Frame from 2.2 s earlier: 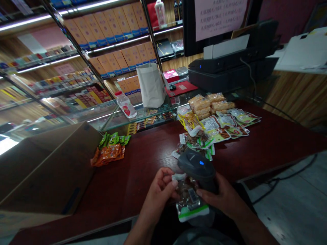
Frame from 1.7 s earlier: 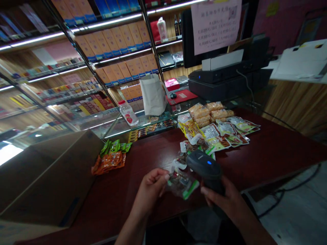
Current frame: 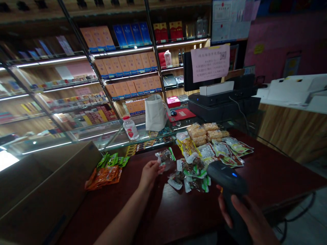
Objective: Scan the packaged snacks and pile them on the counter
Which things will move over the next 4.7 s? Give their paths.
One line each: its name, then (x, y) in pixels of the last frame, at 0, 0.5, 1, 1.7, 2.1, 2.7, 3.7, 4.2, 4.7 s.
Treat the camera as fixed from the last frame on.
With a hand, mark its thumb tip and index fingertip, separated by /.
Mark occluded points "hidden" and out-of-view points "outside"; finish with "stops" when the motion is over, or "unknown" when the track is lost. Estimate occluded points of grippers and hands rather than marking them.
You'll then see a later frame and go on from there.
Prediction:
dark gray barcode scanner: (230, 191) (197, 183) (166, 176) (153, 168) (161, 160) (157, 166) (177, 148) (176, 149) (174, 150)
clear snack packet with green edge: (166, 157) (168, 165) stops
small orange snack packet: (117, 174) (117, 174) (117, 174) (120, 168) (141, 161) (145, 161) (172, 149) stops
left hand: (163, 160)/(158, 164) (165, 168)/(163, 169) (109, 179)/(101, 176) (118, 171)/(117, 171) (141, 162)/(141, 163) (145, 165)/(143, 165) (175, 149)/(172, 149) unknown

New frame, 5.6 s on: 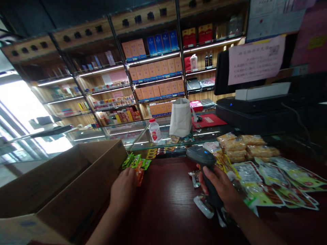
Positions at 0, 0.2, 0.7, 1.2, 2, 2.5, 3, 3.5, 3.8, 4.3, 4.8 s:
dark gray barcode scanner: (205, 167) (206, 166) (201, 168) (193, 174) (194, 175) (206, 164) (206, 165) (202, 170) (201, 171) (200, 172) (198, 174)
small orange snack packet: (139, 174) (169, 178) (169, 177) (171, 167) (170, 166) (186, 158) hidden hidden hidden hidden hidden
small orange snack packet: hidden hidden hidden (122, 177) (122, 177) (122, 177) (122, 177) (121, 175) (120, 174) (119, 172) (168, 174)
left hand: (135, 174)/(136, 177) (164, 188)/(168, 188) (169, 185)/(164, 181) (172, 173)/(166, 176) (171, 172)/(165, 175) (185, 160)/(183, 158) unknown
right hand: (202, 167)/(199, 170) (203, 165)/(200, 170) (197, 168)/(196, 172) (191, 174)/(193, 184) (192, 173)/(193, 183) (206, 160)/(200, 166) (206, 161)/(201, 169) (201, 167)/(197, 171) (200, 168)/(197, 172) (198, 170)/(196, 175) (197, 172)/(195, 177)

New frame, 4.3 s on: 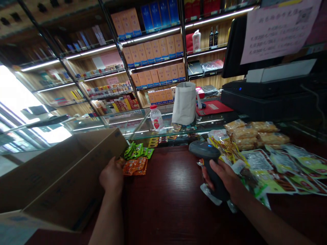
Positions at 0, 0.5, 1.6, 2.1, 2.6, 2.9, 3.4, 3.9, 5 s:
dark gray barcode scanner: (209, 163) (208, 164) (204, 165) (200, 168) (203, 168) (204, 167) (224, 152) (220, 153) (209, 161)
small orange snack packet: (120, 163) (174, 164) (175, 157) (174, 156) (175, 156) (176, 157) (185, 152) (194, 147) (190, 146)
left hand: (118, 162)/(115, 159) (167, 167)/(173, 160) (174, 165)/(168, 165) (173, 164)/(169, 166) (170, 163)/(169, 165) (170, 162)/(168, 164) (180, 154)/(176, 155) (190, 151)/(188, 152) (142, 157)/(142, 160)
right hand: (208, 160)/(204, 165) (207, 163)/(203, 167) (202, 165)/(202, 173) (198, 169)/(200, 177) (200, 166)/(199, 175) (201, 165)/(200, 175) (223, 145)/(219, 159) (221, 148)/(216, 162) (207, 157)/(203, 163)

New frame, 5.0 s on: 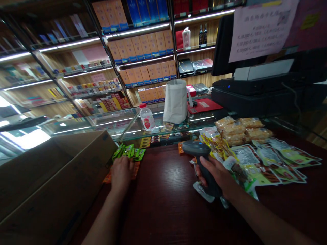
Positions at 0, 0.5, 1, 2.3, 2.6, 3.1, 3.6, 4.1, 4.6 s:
dark gray barcode scanner: (201, 161) (199, 162) (197, 163) (189, 172) (189, 172) (190, 172) (189, 173) (189, 174) (197, 166)
small orange snack packet: hidden (153, 162) (154, 160) (163, 165) (163, 165) (164, 167) (165, 168) (165, 168) (163, 166)
left hand: (132, 160)/(132, 164) (151, 159)/(150, 161) (151, 161)/(156, 154) (164, 168)/(161, 165) (166, 168)/(162, 163) (167, 169)/(164, 163) (168, 170)/(163, 168) (168, 170)/(163, 169) (165, 167)/(160, 167)
right hand: (198, 156)/(196, 163) (196, 159)/(195, 165) (195, 161)/(195, 168) (187, 177)/(191, 185) (188, 176)/(190, 184) (188, 175)/(190, 185) (186, 176)/(191, 187) (187, 177)/(191, 187) (194, 167)/(194, 173)

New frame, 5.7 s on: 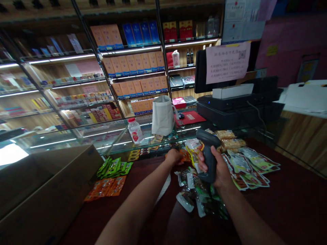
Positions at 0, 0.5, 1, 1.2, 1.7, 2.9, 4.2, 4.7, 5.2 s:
dark gray barcode scanner: (208, 151) (209, 151) (202, 157) (201, 160) (198, 191) (197, 231) (249, 222) (240, 223) (232, 223)
small orange snack packet: (183, 157) (175, 160) stops
small orange snack packet: (118, 186) (118, 186) (126, 190) (130, 194) (148, 194) (156, 191) (178, 159) stops
small orange snack packet: (107, 187) (107, 187) (107, 187) (107, 187) (107, 187) (107, 187) hidden (102, 196) (139, 212)
left hand: (186, 155)/(184, 157) (167, 167)/(165, 164) (130, 201)/(129, 190) (129, 201)/(125, 191) (150, 197)/(148, 192) (155, 199)/(150, 202) (128, 182)/(127, 176) (103, 196)/(98, 191) (140, 216)/(133, 200)
right hand: (211, 145)/(204, 157) (210, 147)/(203, 153) (205, 154)/(197, 158) (202, 157)/(196, 161) (195, 191)/(191, 195) (198, 236)/outside (258, 231)/(234, 235) unknown

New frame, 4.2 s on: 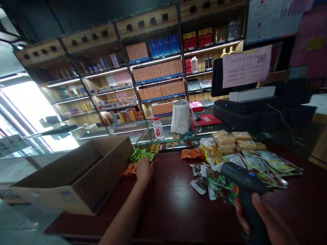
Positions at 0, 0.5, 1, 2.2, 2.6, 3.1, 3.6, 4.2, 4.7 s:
dark gray barcode scanner: (246, 192) (239, 192) (233, 192) (208, 190) (210, 190) (236, 184) (243, 190) (232, 190) (228, 192)
small orange snack packet: hidden (137, 170) (163, 182) (181, 171) (185, 170) (195, 148) (194, 150) stops
left hand: (154, 163)/(153, 160) (136, 171)/(133, 168) (162, 189)/(157, 178) (176, 182)/(172, 187) (178, 182)/(174, 186) (188, 155)/(186, 155) unknown

